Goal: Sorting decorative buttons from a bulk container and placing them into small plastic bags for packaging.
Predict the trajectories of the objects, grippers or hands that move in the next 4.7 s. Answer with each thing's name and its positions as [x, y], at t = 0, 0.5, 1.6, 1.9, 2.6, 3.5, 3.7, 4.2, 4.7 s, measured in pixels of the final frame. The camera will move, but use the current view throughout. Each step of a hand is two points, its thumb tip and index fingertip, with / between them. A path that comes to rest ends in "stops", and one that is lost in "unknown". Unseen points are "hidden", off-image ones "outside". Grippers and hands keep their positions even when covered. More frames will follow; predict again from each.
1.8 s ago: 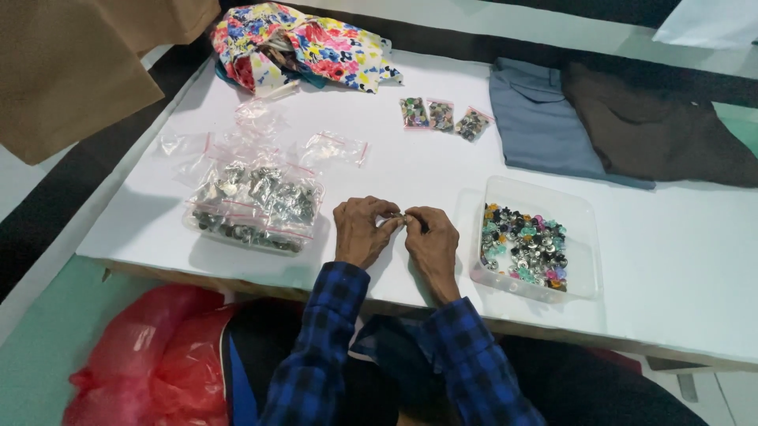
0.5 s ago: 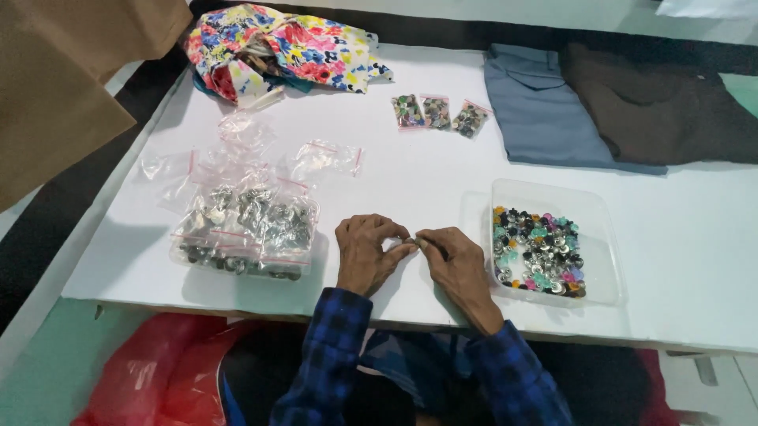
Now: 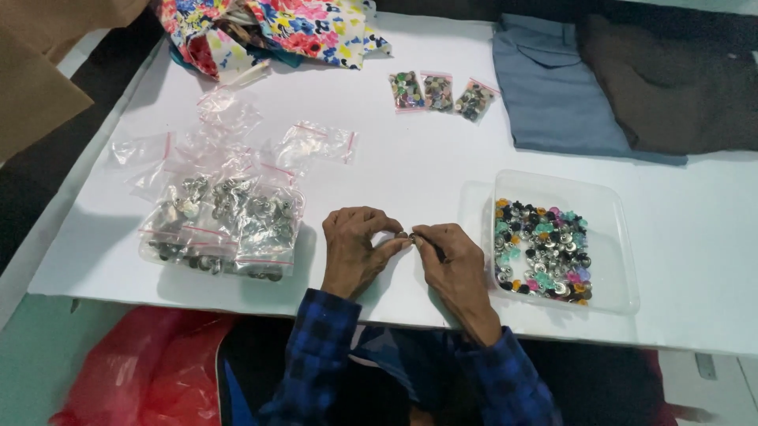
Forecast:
left hand: [405, 241]/[399, 233] [413, 246]/[401, 227] [551, 269]/[567, 252] [557, 267]/[565, 260] [533, 268]/[559, 250] [538, 263]/[544, 253] [542, 243]/[553, 234] [554, 253]/[563, 242] [550, 244]/[560, 246]
right hand: [419, 239]/[415, 229] [426, 248]/[423, 222] [582, 247]/[566, 249] [579, 258]/[556, 261] [593, 263]/[574, 256] [571, 270]/[560, 263] [570, 261]/[557, 256] [583, 251]/[568, 232] [582, 260]/[574, 257]

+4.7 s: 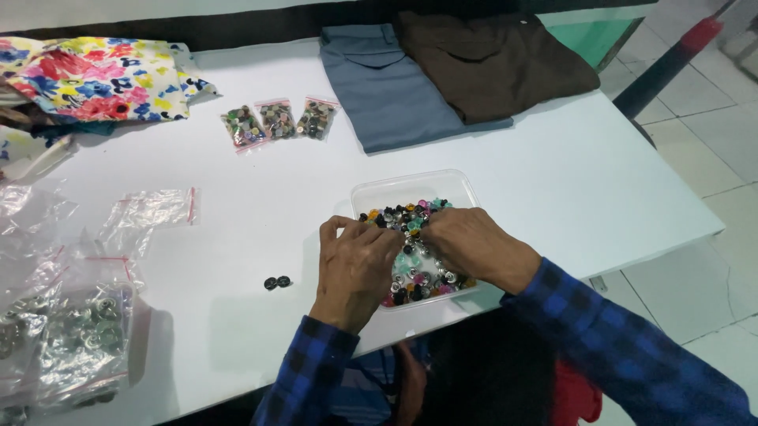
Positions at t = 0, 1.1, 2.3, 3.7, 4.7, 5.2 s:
dark round metal button: hidden [408, 238] [274, 297] [277, 294] [287, 299] [287, 299]
left hand: [394, 244]/[405, 242] [389, 246]/[396, 243] [263, 313]/[254, 298] [266, 308]/[260, 291] [408, 249]/[415, 232] [406, 237]/[414, 212]
right hand: [435, 245]/[431, 244] [413, 242]/[398, 237] [280, 301]/[272, 292] [274, 304]/[275, 279] [440, 244]/[437, 240] [435, 238]/[433, 238]

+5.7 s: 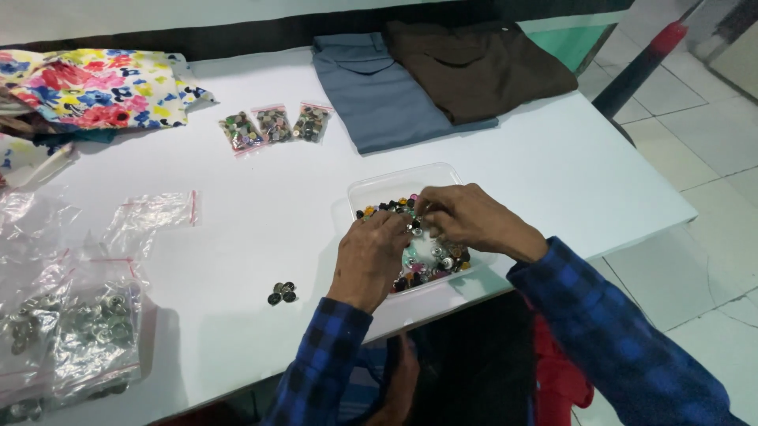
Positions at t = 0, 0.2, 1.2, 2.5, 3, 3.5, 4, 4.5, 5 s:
dark round metal button: hidden hidden [406, 212] [287, 305] stops
left hand: [407, 236]/[412, 223] [403, 236]/[409, 230] [398, 222]/[403, 212] [265, 322]/[250, 302] [268, 318]/[253, 299] [302, 316]/[289, 292] [393, 241]/[410, 227] stops
right hand: [425, 219]/[416, 215] [419, 233]/[410, 228] [412, 211]/[401, 204] [282, 317]/[285, 292] [281, 311]/[286, 287] [392, 290]/[378, 271] [428, 233]/[417, 223] [429, 233]/[419, 227] [414, 222]/[404, 219]

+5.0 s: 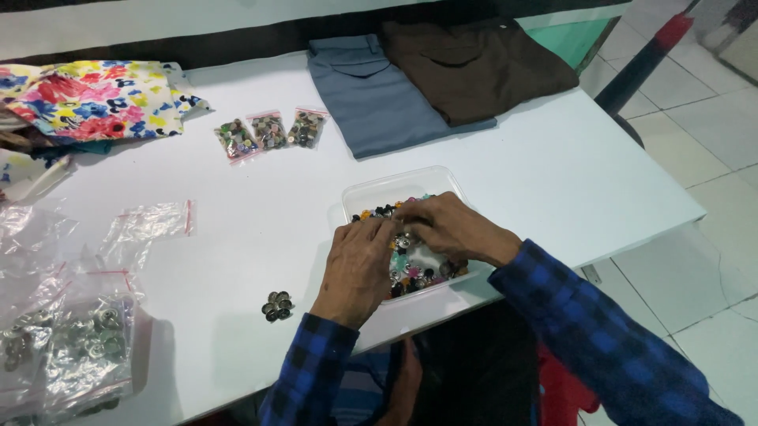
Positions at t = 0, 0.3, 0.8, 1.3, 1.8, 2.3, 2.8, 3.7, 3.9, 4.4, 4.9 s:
dark round metal button: hidden hidden hidden hidden hidden hidden hidden [291, 321] [276, 333] [273, 317] [280, 313]
dark round metal button: hidden hidden hidden hidden hidden hidden [393, 216] [332, 294] [294, 324] [290, 314] [294, 309]
left hand: [382, 251]/[402, 234] [383, 250]/[404, 233] [398, 253]/[404, 227] [403, 256]/[405, 253] [397, 250]/[399, 247] [397, 250]/[398, 244] [394, 249]/[398, 243] [282, 327]/[272, 331] [265, 344]/[261, 342] [265, 329]/[254, 322] [218, 307]/[214, 294]
right hand: [407, 229]/[398, 226] [418, 238]/[412, 237] [417, 232]/[401, 221] [418, 229]/[399, 229] [414, 239]/[405, 223] [407, 225]/[400, 221] [401, 216]/[387, 207] [345, 310]/[322, 295] [292, 336]/[283, 324] [283, 324]/[279, 307] [267, 299]/[273, 286]

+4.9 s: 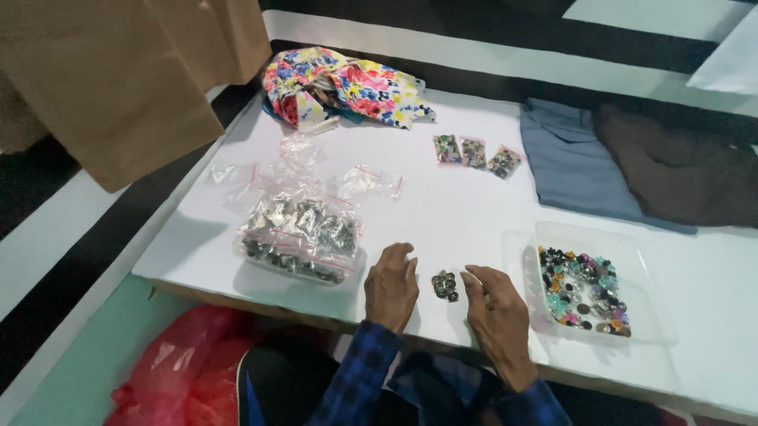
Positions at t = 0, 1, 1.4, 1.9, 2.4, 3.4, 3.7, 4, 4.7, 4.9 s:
small clear zip bag with red seal: [377, 183] [393, 203] [435, 196] [453, 206] [445, 224] [496, 247] [487, 251] [486, 261] [483, 282] [479, 275]
left hand: [413, 261]/[413, 250] [404, 253]/[407, 231] [429, 233]/[402, 210] [466, 204]/[448, 206] [467, 230]/[448, 232] [505, 249]/[498, 233] [486, 253]/[488, 250] [471, 263]/[496, 263] [478, 298]/[473, 286] [471, 287]/[468, 283]
right hand: [465, 271]/[467, 266] [422, 217]/[417, 212] [444, 216]/[442, 221] [494, 230]/[485, 223] [501, 243]/[491, 245] [525, 247]/[520, 212] [521, 260]/[495, 255] [514, 268]/[501, 272] [511, 292]/[494, 285] [509, 283]/[486, 275]

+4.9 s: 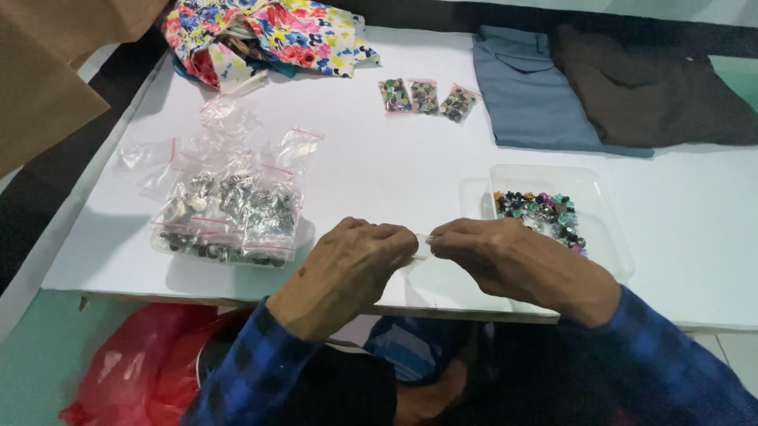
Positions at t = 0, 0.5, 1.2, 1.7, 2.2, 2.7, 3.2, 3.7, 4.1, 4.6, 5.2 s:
small clear zip bag with red seal: [420, 246] [359, 232] [373, 234] [382, 232] [377, 232] [377, 233] [376, 241] [346, 234] [354, 235] stops
left hand: [410, 263]/[407, 259] [344, 242]/[347, 234] [354, 247]/[359, 235] [369, 247]/[374, 228] [358, 245]/[364, 228] [356, 238]/[361, 238] [361, 238]/[367, 230] [329, 233]/[336, 224] [340, 235]/[345, 224] [345, 234]/[349, 214] [340, 229]/[346, 201]
right hand: [446, 256]/[422, 250] [414, 258]/[403, 245] [427, 244]/[421, 235] [396, 227]/[378, 215] [406, 243]/[400, 229] [415, 241]/[409, 228] [386, 228]/[373, 211] [397, 239]/[379, 232] [401, 219]/[390, 210] [390, 222]/[377, 203] [395, 236]/[388, 226]

